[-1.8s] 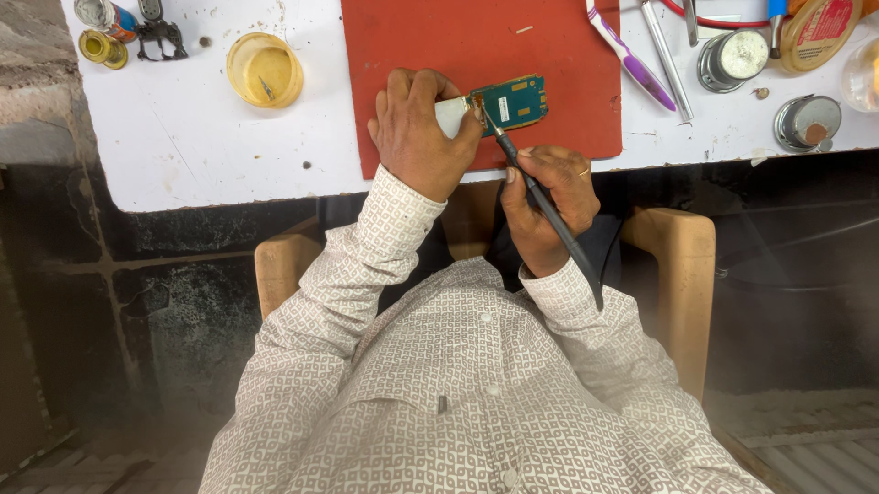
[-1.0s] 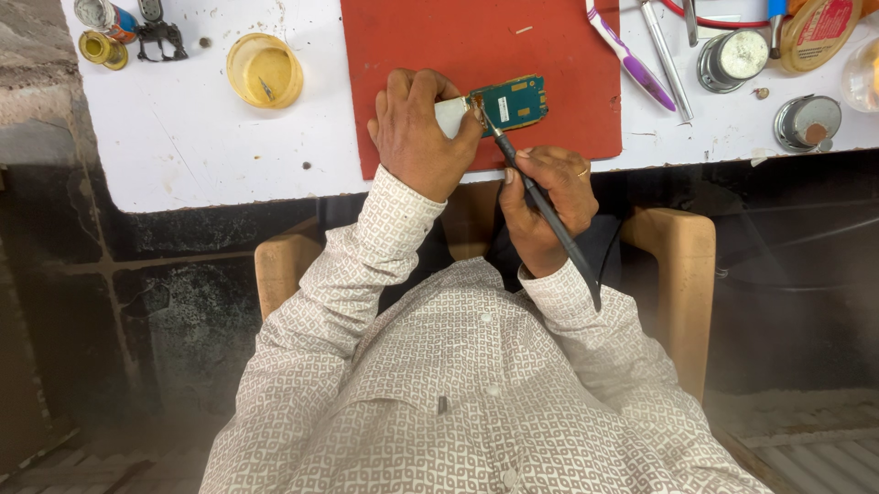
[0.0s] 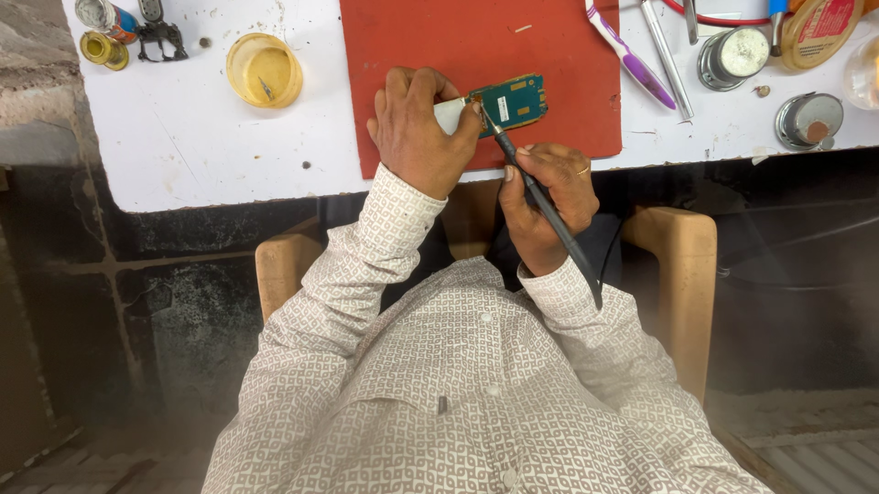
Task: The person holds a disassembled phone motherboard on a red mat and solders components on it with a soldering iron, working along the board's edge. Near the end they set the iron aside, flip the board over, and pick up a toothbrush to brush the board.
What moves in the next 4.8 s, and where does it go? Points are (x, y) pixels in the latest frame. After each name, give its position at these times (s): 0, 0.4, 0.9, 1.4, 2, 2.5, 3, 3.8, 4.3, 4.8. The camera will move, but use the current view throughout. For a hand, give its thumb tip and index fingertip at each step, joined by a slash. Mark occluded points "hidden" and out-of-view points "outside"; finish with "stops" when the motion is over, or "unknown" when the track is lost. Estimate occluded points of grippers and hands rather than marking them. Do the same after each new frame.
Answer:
black soldering iron: (543, 202) (543, 202) (545, 200) (544, 200) (543, 201) (542, 200) (544, 198) (542, 197) (544, 197) (572, 197)
right hand: (508, 162)/(520, 154) (509, 162)/(520, 154) (512, 160)/(524, 153) (508, 162)/(521, 155) (508, 162)/(519, 155) (508, 161)/(519, 154) (509, 159)/(522, 152) (509, 159)/(522, 152) (509, 160)/(523, 151) (541, 163)/(549, 155)

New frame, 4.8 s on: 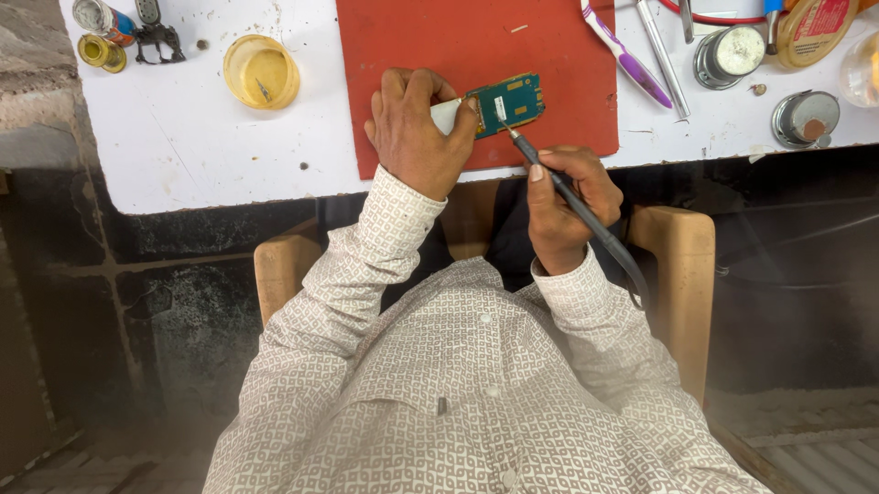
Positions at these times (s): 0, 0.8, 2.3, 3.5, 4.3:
right hand: (538, 163)/(547, 155) (530, 162)/(539, 148) (524, 156)/(528, 146) (525, 162)/(531, 155) (528, 166)/(532, 157)

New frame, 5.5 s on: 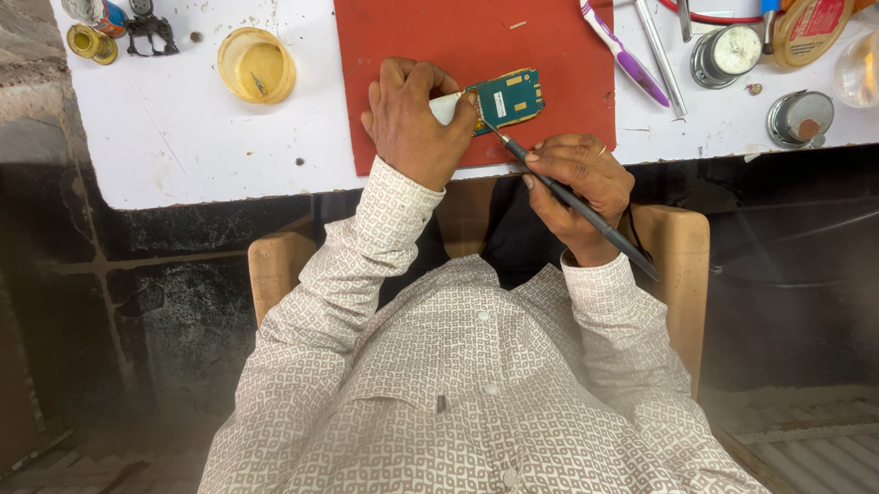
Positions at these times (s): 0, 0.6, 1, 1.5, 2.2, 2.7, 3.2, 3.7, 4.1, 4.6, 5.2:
black soldering iron: (569, 198) (573, 200) (571, 192) (573, 196) (581, 186) (570, 175) (567, 175) (571, 179) (572, 183) (575, 185) (577, 189)
right hand: (525, 169)/(533, 159) (530, 175)/(534, 164) (531, 167)/(538, 154) (530, 170)/(535, 160) (537, 162)/(546, 149) (527, 151)/(533, 134) (526, 147)/(530, 132) (526, 153)/(532, 139) (527, 157)/(533, 143) (532, 160)/(535, 145) (532, 165)/(536, 151)

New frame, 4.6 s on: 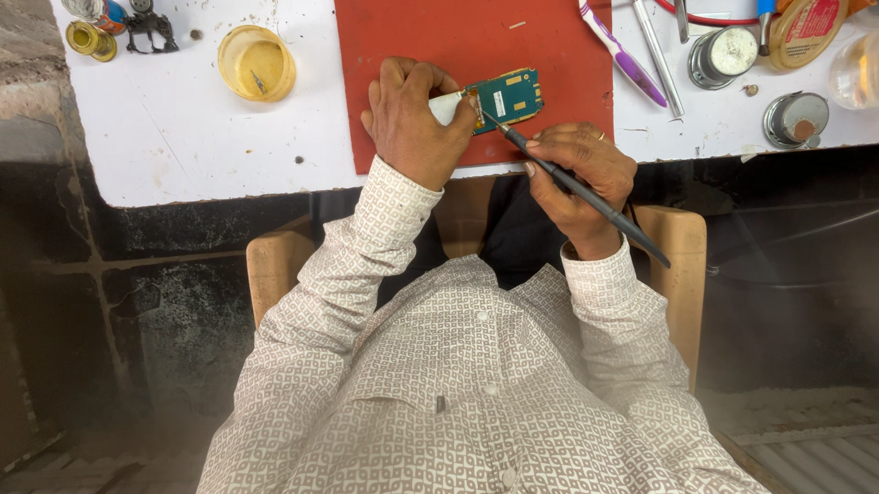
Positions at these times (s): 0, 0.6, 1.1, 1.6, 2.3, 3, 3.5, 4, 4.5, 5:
black soldering iron: (573, 185) (575, 189) (578, 194) (579, 197) (569, 202) (570, 202) (570, 202) (569, 200) (566, 203) (579, 191)
left hand: (468, 106)/(448, 98) (467, 106)/(447, 98) (468, 106)/(448, 98) (466, 118)/(447, 97) (474, 125)/(447, 97) stops
right hand: (531, 160)/(533, 145) (530, 165)/(534, 151) (534, 169)/(538, 156) (539, 167)/(549, 158) (528, 168)/(537, 161) (530, 168)/(540, 160) (528, 169)/(538, 161) (530, 167)/(539, 161) (526, 170)/(535, 162) (546, 162)/(556, 149)

